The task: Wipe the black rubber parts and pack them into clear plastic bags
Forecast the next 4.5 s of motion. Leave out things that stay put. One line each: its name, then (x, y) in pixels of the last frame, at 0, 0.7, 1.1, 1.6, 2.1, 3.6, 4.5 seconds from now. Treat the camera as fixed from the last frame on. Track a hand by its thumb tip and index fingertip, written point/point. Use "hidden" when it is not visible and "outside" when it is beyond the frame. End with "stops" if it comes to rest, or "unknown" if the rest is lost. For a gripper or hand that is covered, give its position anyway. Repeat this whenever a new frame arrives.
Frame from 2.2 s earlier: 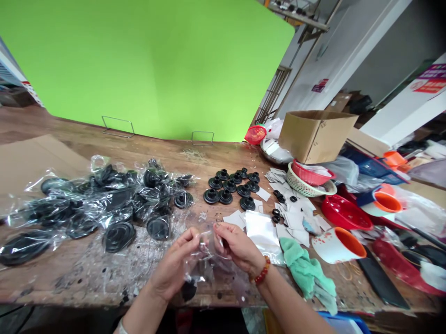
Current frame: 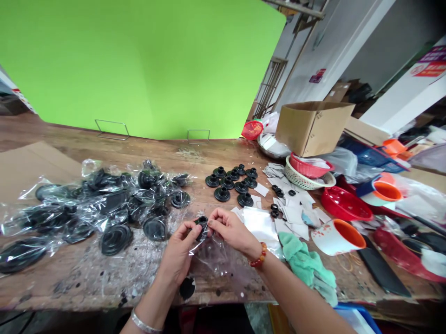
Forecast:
clear plastic bag: (209, 250) (206, 252) (209, 255) (206, 248) (204, 243) (181, 180) (188, 187)
round black rubber part: (202, 227) (201, 236) (203, 234) (204, 239) (204, 240) (183, 180) (188, 188)
left hand: (202, 227)/(196, 231) (195, 222)/(189, 228) (199, 226)/(193, 230) (201, 242)/(195, 246) (201, 238)/(196, 248) (198, 236)/(193, 230) (214, 229)/(215, 222)
right hand: (207, 223)/(210, 227) (202, 222)/(205, 223) (204, 224)/(202, 225) (209, 249)/(208, 247) (210, 253)/(211, 253) (187, 174)/(186, 178) (262, 227)/(261, 231)

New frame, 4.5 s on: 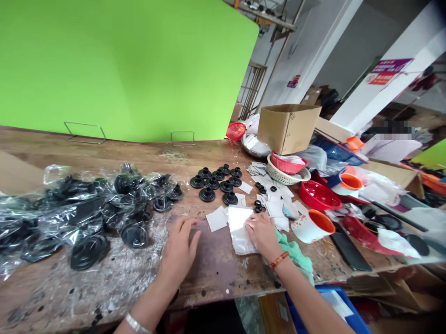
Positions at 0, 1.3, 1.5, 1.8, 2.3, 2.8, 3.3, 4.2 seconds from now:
clear plastic bag: (241, 229) (246, 230) (248, 228) (267, 222) (205, 260) (192, 254) (191, 249) (193, 256)
round black rubber part: (207, 194) (207, 194) (207, 194) (207, 194) (207, 194) (207, 194) (204, 195) (194, 233)
left hand: (198, 230)/(199, 223) (244, 275)/(249, 254) (244, 274)/(250, 255) (239, 260)/(231, 228) (191, 228)/(192, 239) (180, 223)/(185, 232) (185, 226)/(185, 230) (190, 222)/(188, 223)
right hand: (246, 224)/(245, 228) (257, 220)/(254, 219) (266, 210)/(263, 211) (268, 206)/(266, 209) (209, 226)/(210, 236) (197, 227)/(202, 244) (208, 193)/(200, 190) (201, 220)/(198, 230)

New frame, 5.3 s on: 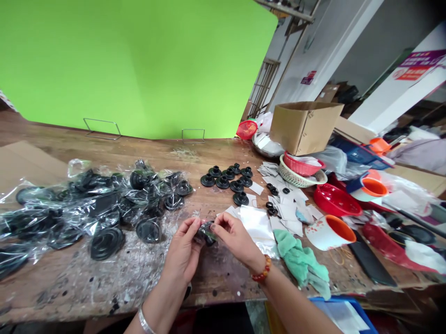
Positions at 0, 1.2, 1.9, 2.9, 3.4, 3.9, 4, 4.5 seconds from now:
round black rubber part: (206, 234) (202, 254) hidden hidden hidden hidden hidden hidden
clear plastic bag: hidden (256, 230) (256, 230) (256, 230) (266, 233) (262, 229) (261, 229) (267, 228)
left hand: (204, 221)/(199, 220) (201, 225)/(201, 227) (180, 168)/(179, 172) (229, 280)/(230, 280) (227, 277)/(226, 279) (261, 268)/(268, 252) (262, 273)/(268, 250) (253, 247)/(239, 215)
right hand: (212, 227)/(216, 230) (213, 235)/(208, 237) (244, 210)/(245, 212) (266, 232)/(263, 232) (273, 226)/(268, 224) (267, 223)/(262, 226) (265, 221)/(260, 225) (264, 213)/(259, 215)

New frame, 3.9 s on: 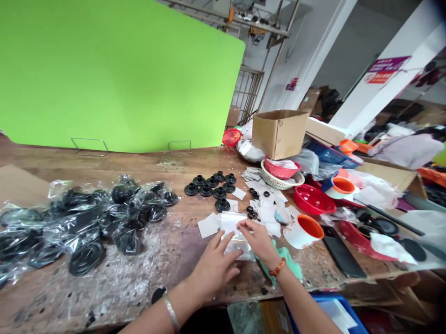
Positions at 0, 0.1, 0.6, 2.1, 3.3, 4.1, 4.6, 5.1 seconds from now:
clear plastic bag: (235, 234) (235, 233) (233, 232) (178, 241) (180, 253) (172, 254) (168, 240) hidden
round black rubber part: (192, 189) (192, 189) (192, 189) (184, 194) (183, 232) (176, 253) (176, 245) hidden
left hand: (234, 270)/(241, 255) (237, 276)/(243, 253) (223, 251)/(213, 222) (171, 233)/(172, 234) (175, 227)/(172, 232) (169, 234)/(165, 240) (165, 231)/(162, 236) unknown
right hand: (240, 227)/(237, 230) (238, 226)/(235, 230) (232, 218)/(229, 221) (184, 193)/(180, 190) (181, 225)/(185, 217) (176, 231)/(181, 230) (177, 222)/(180, 228) (235, 217)/(233, 222)

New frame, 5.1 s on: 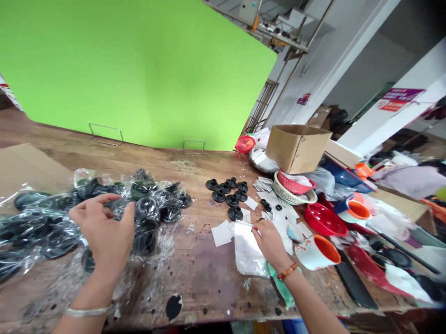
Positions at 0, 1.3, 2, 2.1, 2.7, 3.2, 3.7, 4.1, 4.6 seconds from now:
clear plastic bag: (249, 249) (252, 251) (254, 251) (254, 251) (264, 250) (208, 265) (198, 267) (203, 291) (206, 249)
right hand: (253, 229)/(251, 233) (252, 240)/(250, 240) (256, 235)/(253, 236) (255, 233)/(254, 240) (264, 223)/(265, 228) (216, 232)/(217, 249) (207, 234)/(208, 245) (209, 236)/(217, 257) (239, 209)/(232, 206)

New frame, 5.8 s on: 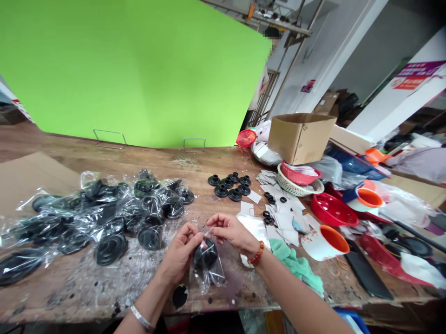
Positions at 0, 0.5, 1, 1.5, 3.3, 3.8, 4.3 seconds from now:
clear plastic bag: (208, 260) (206, 241) (153, 188) hidden hidden hidden hidden
round black rubber part: (206, 253) (204, 243) (154, 190) hidden hidden hidden hidden
clear plastic bag: hidden hidden (253, 243) (252, 241) (208, 265) (208, 243) (207, 236)
round black rubber part: (221, 190) (221, 190) (221, 190) (221, 190) (221, 190) (220, 191) (201, 207)
left hand: (204, 234)/(197, 238) (205, 229)/(201, 234) (160, 188)/(155, 182) (240, 277)/(252, 258) unknown
right hand: (208, 233)/(207, 228) (217, 219)/(210, 221) (247, 218)/(244, 220) (255, 235)/(255, 240) (208, 238)/(209, 238) (222, 191)/(216, 188) (209, 199)/(207, 199)

